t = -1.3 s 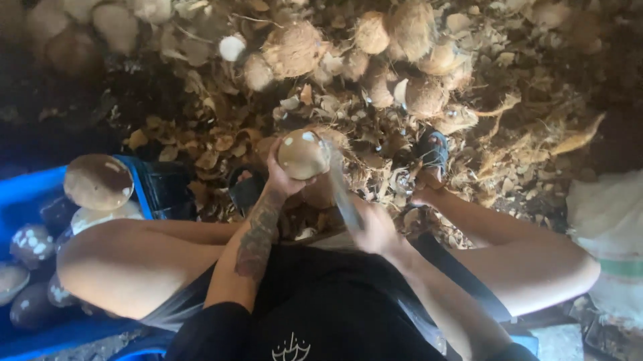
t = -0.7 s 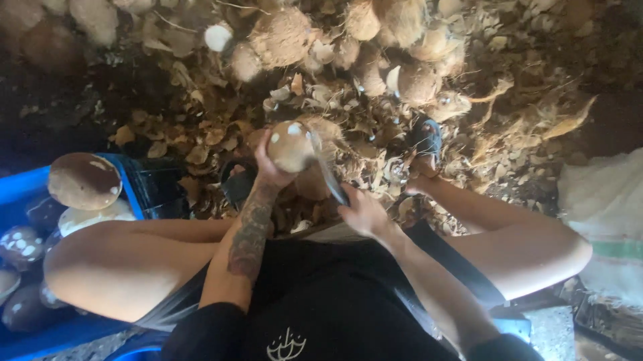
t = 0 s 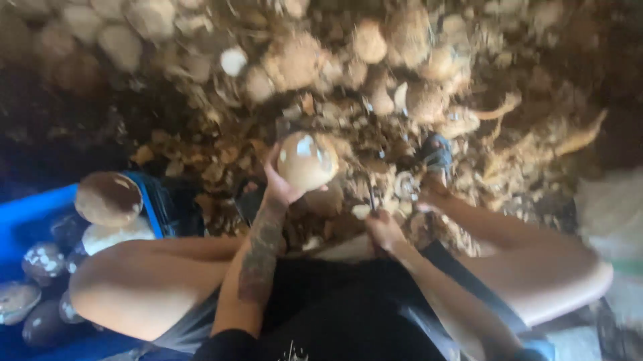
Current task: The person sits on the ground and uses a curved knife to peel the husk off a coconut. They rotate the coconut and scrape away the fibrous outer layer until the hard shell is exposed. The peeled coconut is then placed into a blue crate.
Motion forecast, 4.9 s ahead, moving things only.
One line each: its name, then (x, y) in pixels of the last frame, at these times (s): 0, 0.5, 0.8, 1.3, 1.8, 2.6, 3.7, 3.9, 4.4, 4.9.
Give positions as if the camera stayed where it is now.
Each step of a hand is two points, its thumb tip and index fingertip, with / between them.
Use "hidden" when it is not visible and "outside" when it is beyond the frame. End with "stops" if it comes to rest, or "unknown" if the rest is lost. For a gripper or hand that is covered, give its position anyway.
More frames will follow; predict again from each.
brown coconut with white patches: (306, 160) (316, 168) (310, 165) (301, 155) (307, 165) (305, 143) (316, 167) (311, 162) (311, 159) (315, 165)
curved knife: (373, 197) (367, 205) (390, 179) (372, 194) (456, 217) (370, 196) (349, 203) (437, 267) (397, 193) (363, 199)
left hand: (276, 137)/(303, 136) (297, 140)/(311, 142) (289, 144)/(308, 146) (269, 138)/(291, 130) (276, 148)/(296, 142) (271, 131)/(295, 122) (300, 150)/(315, 146) (292, 147)/(309, 146) (288, 146)/(308, 148) (294, 145)/(314, 148)
right hand: (364, 217)/(363, 224) (357, 217)/(354, 215) (367, 220)/(366, 230) (365, 215)/(361, 218) (379, 249)/(381, 247) (350, 240)/(355, 236) (352, 240)/(355, 239) (368, 268)/(366, 257) (367, 231)/(366, 232) (358, 216)/(355, 219)

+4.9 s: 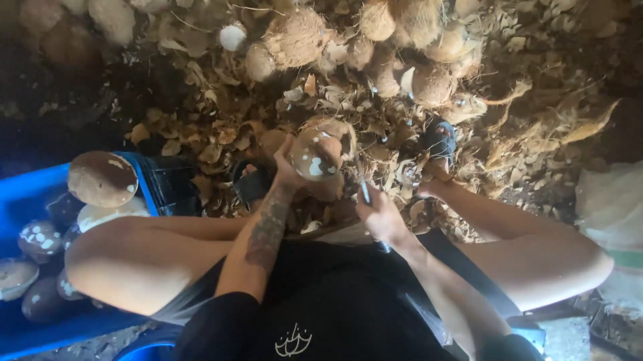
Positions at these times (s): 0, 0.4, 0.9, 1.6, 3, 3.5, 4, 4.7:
brown coconut with white patches: (315, 154) (279, 129) outside outside outside outside outside (64, 288)
curved knife: (365, 191) (372, 179) (238, 208) outside outside outside (147, 328) (78, 180)
left hand: (293, 134)/(314, 137) (243, 118)/(277, 108) outside outside outside outside outside (72, 280)/(32, 292)
right hand: (360, 208)/(357, 211) (365, 208)/(360, 215) (271, 273)/(270, 264) outside outside outside (193, 342)/(187, 340) (129, 223)/(119, 221)

